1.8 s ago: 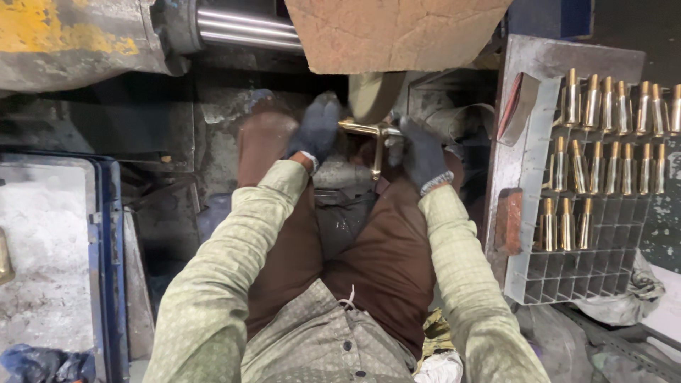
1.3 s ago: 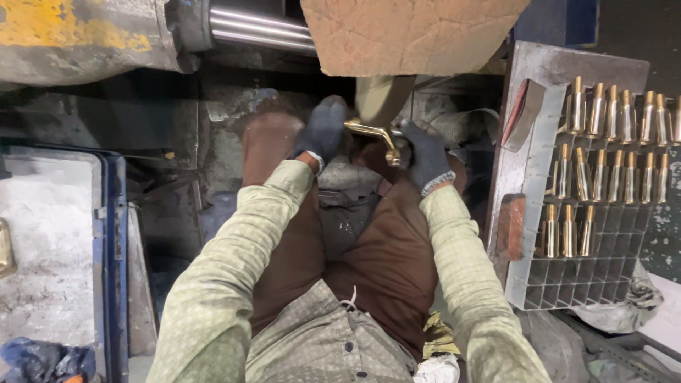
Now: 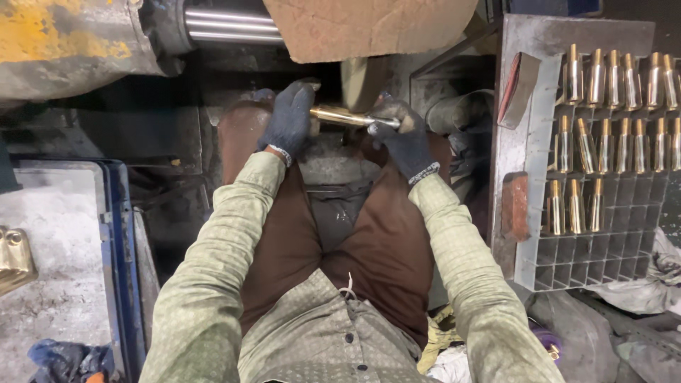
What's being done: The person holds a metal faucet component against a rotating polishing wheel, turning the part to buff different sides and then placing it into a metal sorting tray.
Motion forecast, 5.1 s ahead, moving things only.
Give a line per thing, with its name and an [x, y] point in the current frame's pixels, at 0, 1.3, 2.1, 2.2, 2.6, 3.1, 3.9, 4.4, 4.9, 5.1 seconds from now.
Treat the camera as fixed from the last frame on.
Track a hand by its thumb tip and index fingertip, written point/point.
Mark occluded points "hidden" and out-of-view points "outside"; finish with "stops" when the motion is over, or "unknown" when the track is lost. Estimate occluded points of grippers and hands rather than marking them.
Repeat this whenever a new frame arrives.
brass faucet handle: [340, 116] [395, 205] [634, 185] [638, 177] [609, 188] stops
short steel rod: [383, 122] [415, 219] [613, 214] [617, 209] [609, 212] [429, 177] [325, 150] stops
red-brown polishing compound bar: [515, 205] [515, 205] [515, 205] [515, 205] [515, 205] [515, 205] [505, 183] [512, 189] [500, 188] [414, 156]
left hand: [308, 88]/[320, 85] [369, 163]/[381, 144] [359, 163]/[349, 151] [360, 163]/[350, 151] [360, 163]/[348, 153] [369, 148]/[380, 148] [330, 119]/[340, 122] [337, 117]/[346, 125] [336, 122]/[345, 130] [331, 121]/[340, 121]
right hand: [374, 127]/[377, 119] [424, 217]/[410, 217] [622, 220]/[619, 216] [624, 217]/[619, 212] [620, 219]/[615, 216] [442, 200]/[453, 177] [490, 190]/[518, 189] [489, 191]/[524, 195] [497, 190]/[494, 176] [407, 154]/[399, 144]

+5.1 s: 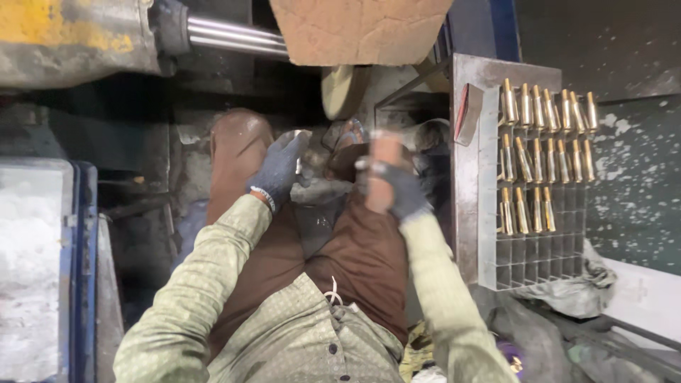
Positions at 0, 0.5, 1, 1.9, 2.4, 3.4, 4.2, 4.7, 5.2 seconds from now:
short steel rod: [298, 166] [295, 162] [293, 161] [297, 166] [337, 184] [342, 173] [476, 157] [487, 162] [487, 162]
red-brown polishing compound bar: [382, 170] [341, 147] [452, 149] [478, 215] stops
brass faucet handle: hidden hidden hidden hidden outside outside [35, 253] [121, 207] [366, 184]
left hand: [303, 134]/[311, 135] [294, 131]/[304, 131] [294, 130]/[303, 130] [299, 139]/[307, 135] [326, 168]/[318, 147] [1, 279]/outside [145, 219]/[132, 206] [176, 208]/[154, 196] [365, 195]/[358, 168]
right hand: [375, 168]/[368, 158] [322, 149]/[341, 140] [430, 154]/[468, 143] [446, 153]/[472, 144] [344, 179]/[338, 176] [346, 168]/[338, 159] [470, 161]/[480, 151] [383, 184]/[403, 155] [364, 191]/[354, 173]

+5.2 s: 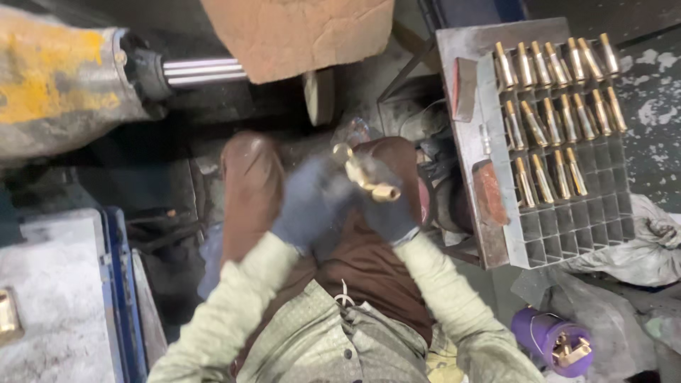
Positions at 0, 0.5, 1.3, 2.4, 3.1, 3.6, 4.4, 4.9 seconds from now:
brass faucet handle: [365, 178] [347, 142] [357, 180] [373, 175] [359, 126] [352, 127] [346, 135] [348, 133]
left hand: [357, 188]/[346, 163] [289, 117]/[335, 127] [269, 147]/[335, 145] [313, 165]/[328, 161] [314, 120]/[323, 130] [304, 117]/[318, 133] [304, 118]/[315, 138] [293, 106]/[312, 127]
right hand: [359, 185]/[345, 169] [342, 157]/[350, 155] [339, 188]/[346, 164] [379, 185]/[379, 161] [359, 129]/[355, 117] [352, 126]/[352, 129] [356, 124]/[353, 131] [350, 131]/[348, 139]

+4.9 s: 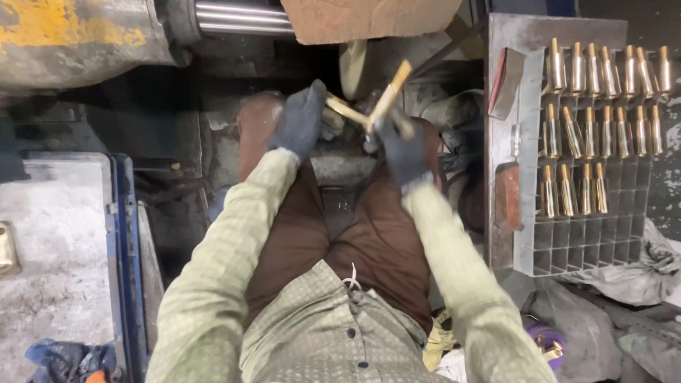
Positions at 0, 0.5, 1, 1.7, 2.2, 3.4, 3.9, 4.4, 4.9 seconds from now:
brass faucet handle: [369, 117] [374, 167] [367, 153] [370, 145] [373, 132] [379, 170] [377, 156] [374, 137] [373, 124]
left hand: [318, 83]/[334, 107] [356, 124]/[369, 130] [352, 110]/[365, 119] [347, 108]/[350, 128] [349, 136]/[350, 122] [396, 174]/[378, 141] [353, 115]/[360, 103] [330, 91]/[354, 96] [324, 89]/[347, 94]
right hand: [375, 117]/[372, 125] [401, 164]/[387, 161] [383, 151]/[376, 148] [403, 125]/[379, 137] [398, 109]/[375, 116] [349, 189]/[350, 176] [344, 168]/[341, 163] [347, 122]/[343, 130] [336, 117]/[335, 115]

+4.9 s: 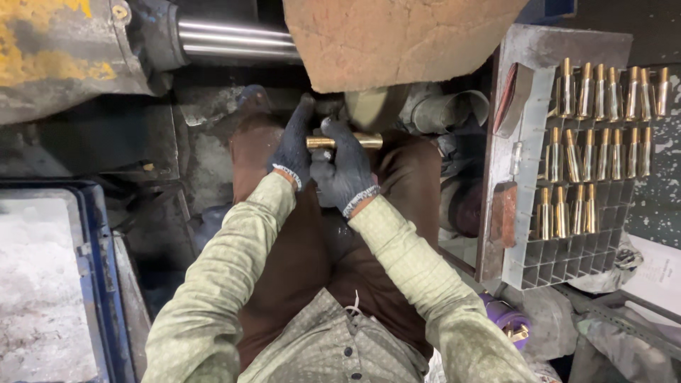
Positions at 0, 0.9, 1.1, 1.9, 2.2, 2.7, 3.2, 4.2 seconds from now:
brass faucet handle: [360, 140] [356, 158] [353, 158] [357, 157] [352, 155] [344, 147] [360, 203] [352, 142]
left hand: [307, 102]/[331, 106] [310, 112]/[342, 115] [310, 121]/[339, 122] [307, 116]/[338, 122] [302, 116]/[330, 125] [299, 111]/[321, 124] [351, 177]/[363, 164] [331, 136]/[339, 145]
right hand: [319, 137]/[318, 134] [329, 181]/[336, 180] [328, 179]/[334, 178] [342, 189]/[356, 177] [338, 183]/[344, 179] [328, 167]/[335, 169] [330, 240]/[334, 222] [346, 163]/[351, 155]

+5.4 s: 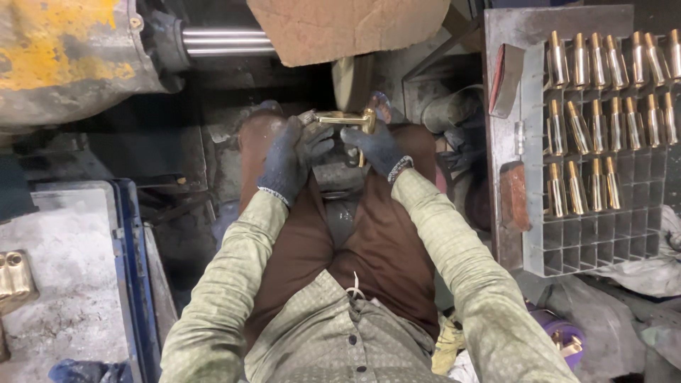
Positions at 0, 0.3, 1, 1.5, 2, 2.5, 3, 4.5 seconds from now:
short steel rod: [519, 138] [519, 138] [519, 138] [521, 113] [514, 114] [452, 128] [388, 165] [374, 114]
brass faucet handle: [351, 120] [350, 116] [347, 176] [294, 165] [308, 167] [331, 151] [346, 157] [343, 113]
left hand: [294, 119]/[314, 115] [292, 119]/[308, 112] [335, 161]/[346, 162] [309, 134]/[323, 143] [324, 135]/[336, 139] [319, 135]/[334, 131] [321, 134]/[335, 134] [313, 93]/[324, 93]
right hand: [344, 134]/[345, 131] [341, 130]/[345, 134] [346, 193]/[358, 147] [496, 129]/[527, 115] [511, 118]/[523, 113] [470, 139]/[465, 133] [395, 166]/[391, 153] [381, 96]/[383, 112]

